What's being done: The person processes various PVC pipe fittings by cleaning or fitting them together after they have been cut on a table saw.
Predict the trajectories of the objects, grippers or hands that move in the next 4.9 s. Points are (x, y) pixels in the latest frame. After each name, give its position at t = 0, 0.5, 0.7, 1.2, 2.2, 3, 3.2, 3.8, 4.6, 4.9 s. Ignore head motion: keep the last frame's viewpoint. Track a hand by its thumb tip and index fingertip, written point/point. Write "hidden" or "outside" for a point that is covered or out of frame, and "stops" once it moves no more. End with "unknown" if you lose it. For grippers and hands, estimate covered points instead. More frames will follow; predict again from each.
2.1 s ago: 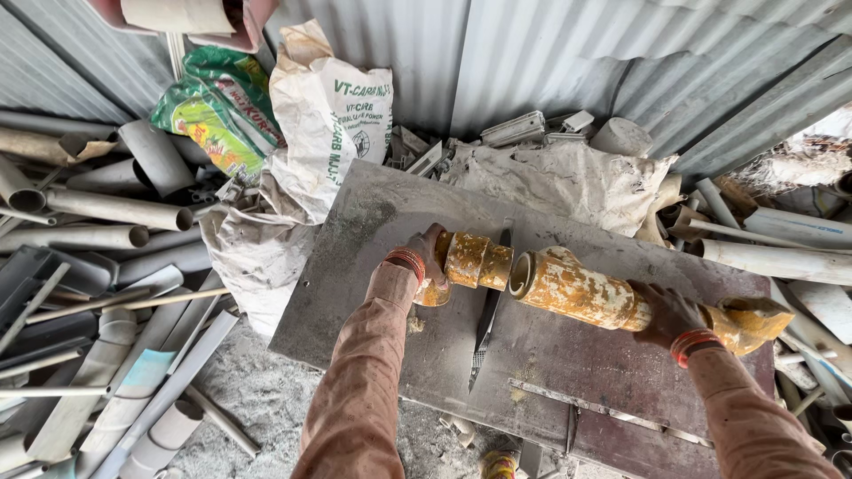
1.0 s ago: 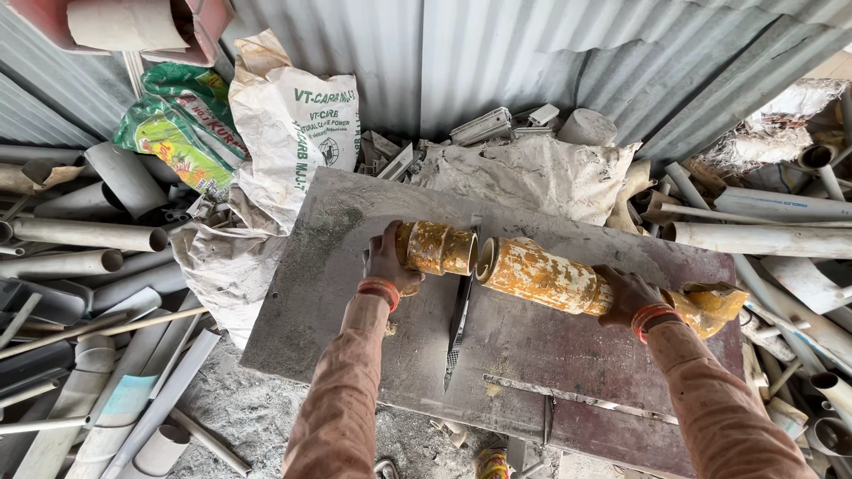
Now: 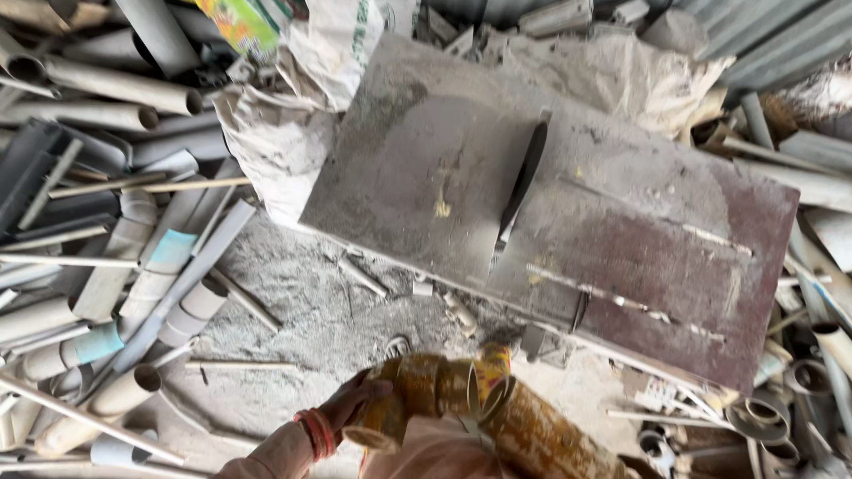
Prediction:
yellow-painted double elbow fitting: (406, 392) (440, 311) (383, 270) (373, 156) stops
yellow-painted pipe with elbow end: (575, 455) (560, 408) (608, 400) (649, 398) (573, 286) (580, 262) (582, 258) (587, 257) (588, 251) (589, 249)
yellow and white tee fitting: (519, 415) (528, 340) (583, 329) (613, 319) (457, 250) (466, 223) (471, 220) (474, 220) (476, 214) (478, 211)
left hand: (388, 382)/(392, 374) (430, 339)/(437, 334) (388, 287)/(375, 284) (380, 177)/(346, 137) (436, 285)/(459, 236) (446, 263)/(470, 206) (453, 259)/(475, 203) (436, 197)/(436, 171) (449, 190)/(453, 163) (451, 190)/(456, 165)
right hand: (540, 416)/(575, 379) (574, 430)/(612, 402) (598, 427)/(638, 400) (635, 452)/(688, 402) (577, 302)/(610, 263) (640, 271)/(659, 253) (650, 268)/(663, 251) (674, 252)/(682, 245) (677, 248)/(683, 244) (680, 244)/(684, 239)

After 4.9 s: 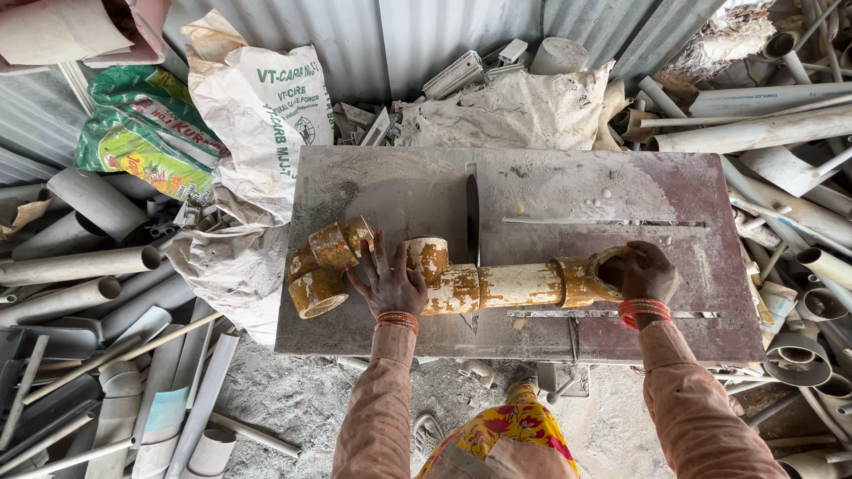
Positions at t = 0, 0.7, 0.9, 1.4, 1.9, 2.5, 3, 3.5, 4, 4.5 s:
yellow-painted pipe with elbow end: (550, 283) (550, 279) (549, 276) (548, 273) (548, 268) (545, 263) (544, 260) (550, 283) (552, 299) (548, 311)
yellow and white tee fitting: (438, 281) (437, 274) (437, 272) (438, 268) (438, 261) (435, 254) (434, 250) (432, 275) (435, 292) (430, 311)
left hand: (406, 271)/(402, 247) (406, 265)/(401, 239) (407, 262)/(402, 238) (408, 257)/(404, 236) (408, 250)/(405, 233) (404, 244)/(402, 230) (402, 241)/(401, 225) (405, 279)/(392, 260) (415, 294)/(395, 267) (415, 343)/(387, 278)
right hand: (629, 250)/(631, 244) (627, 247)/(631, 242) (626, 246)/(632, 241) (626, 242)/(632, 237) (620, 237)/(628, 232) (618, 233)/(627, 228) (616, 232)/(625, 227) (617, 285)/(633, 283) (593, 335)/(629, 300) (586, 329)/(612, 298)

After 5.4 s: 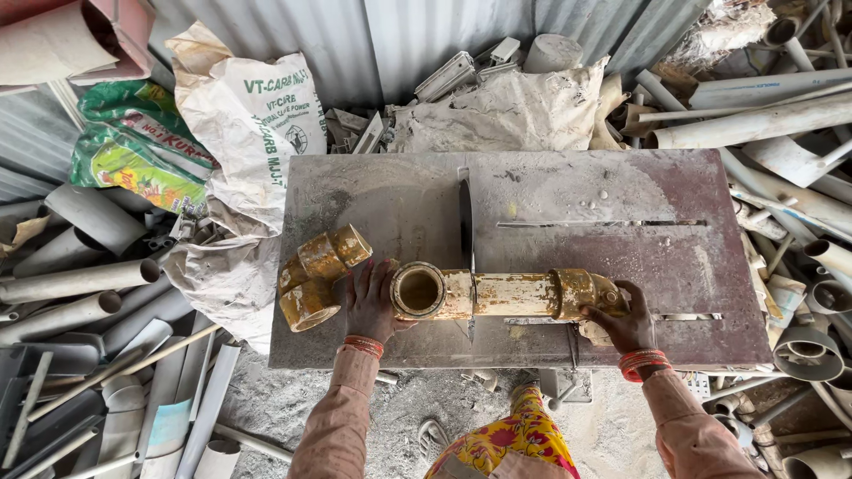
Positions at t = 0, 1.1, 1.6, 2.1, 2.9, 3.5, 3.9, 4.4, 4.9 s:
yellow-painted pipe with elbow end: (547, 294) (545, 275) (542, 267) (544, 260) (552, 339) (550, 294) (549, 281) (547, 275) (549, 269)
yellow and white tee fitting: (429, 293) (426, 272) (425, 264) (426, 256) (420, 334) (427, 299) (430, 294) (428, 287) (428, 281)
left hand: (415, 323)/(392, 269) (414, 304)/(389, 248) (415, 297)/(391, 242) (412, 292)/(389, 237) (370, 346)/(389, 293) (381, 315)/(396, 263) (385, 314)/(400, 260) (380, 301)/(399, 254) (383, 297)/(397, 246)
right hand: (584, 311)/(616, 283) (578, 291)/(613, 267) (578, 284)/(613, 261) (579, 277)/(615, 254) (595, 378)/(611, 316) (584, 320)/(596, 267) (586, 301)/(589, 249) (585, 299)/(589, 245) (583, 295)/(589, 240)

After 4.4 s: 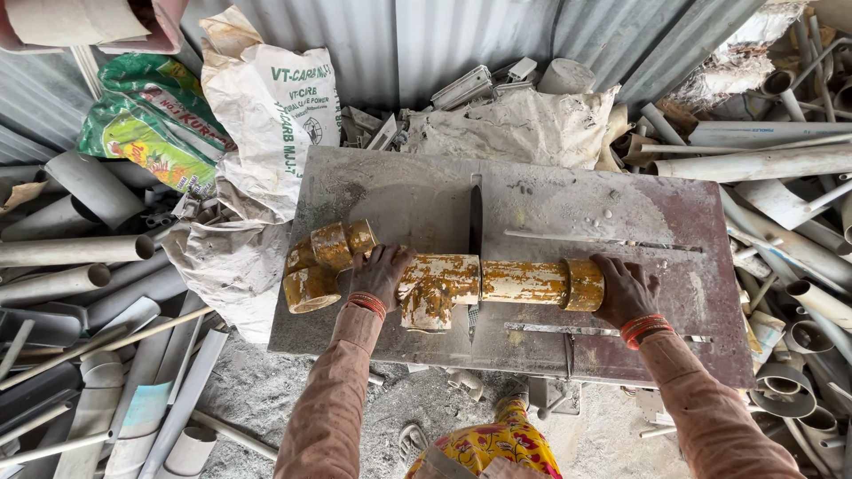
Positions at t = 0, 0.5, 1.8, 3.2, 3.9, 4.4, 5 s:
yellow-painted pipe with elbow end: (552, 283) (554, 278) (553, 269) (557, 271) (602, 307) (591, 292) (591, 292)
yellow and white tee fitting: (435, 286) (436, 280) (434, 268) (434, 253) (429, 315) (425, 330) (463, 406)
left hand: (387, 296)/(411, 251) (390, 292)/(409, 244) (397, 286)/(406, 235) (394, 238)/(410, 211) (389, 322)/(382, 297) (402, 364)/(375, 321) (465, 449)/(470, 430)
right hand: (586, 311)/(594, 259) (584, 307)/(594, 254) (579, 296)/(591, 247) (589, 278)/(586, 245) (630, 334)/(635, 306) (601, 360)/(610, 342) (497, 478)/(507, 417)

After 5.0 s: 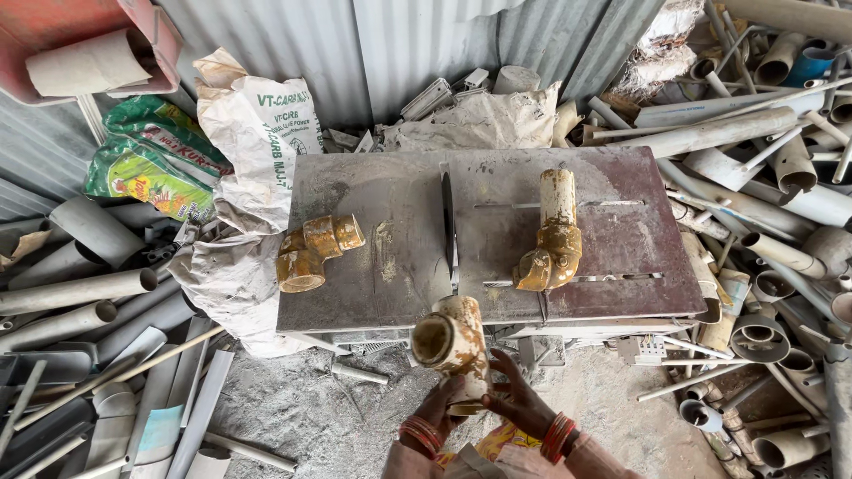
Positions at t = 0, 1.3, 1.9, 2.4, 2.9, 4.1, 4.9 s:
yellow and white tee fitting: (454, 349) (464, 284) (459, 280) (456, 276) (457, 269) (457, 262) (457, 256)
left hand: (458, 379)/(463, 373) (448, 290)/(439, 272) (443, 279)/(444, 259) (444, 275)/(440, 251) (445, 272)/(443, 248) (446, 265)/(446, 241) (446, 259)/(446, 236)
right hand: (487, 394)/(492, 350) (463, 313)/(486, 278) (476, 276)/(475, 275) (478, 272)/(476, 270) (476, 267)/(476, 267) (476, 261)/(475, 260) (476, 257)/(476, 254)

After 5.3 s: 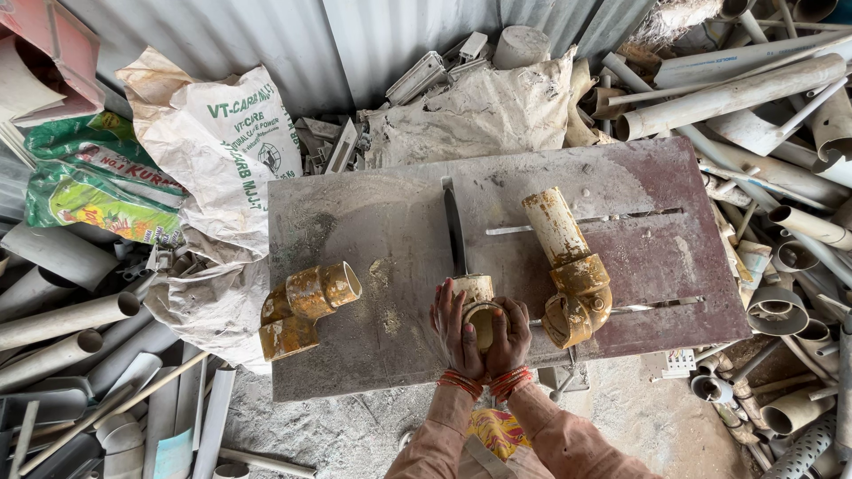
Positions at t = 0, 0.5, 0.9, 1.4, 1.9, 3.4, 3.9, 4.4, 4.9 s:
yellow and white tee fitting: (477, 311) (478, 309) (476, 306) (477, 303) (476, 298) (482, 295) stops
left hand: (467, 327)/(462, 290) (468, 322)/(466, 286) (461, 316)/(448, 284) (464, 313)/(469, 289) (464, 307)/(469, 285) (466, 284)/(467, 270) (444, 273)/(451, 262) (448, 270)/(452, 259) (450, 268)/(450, 253)

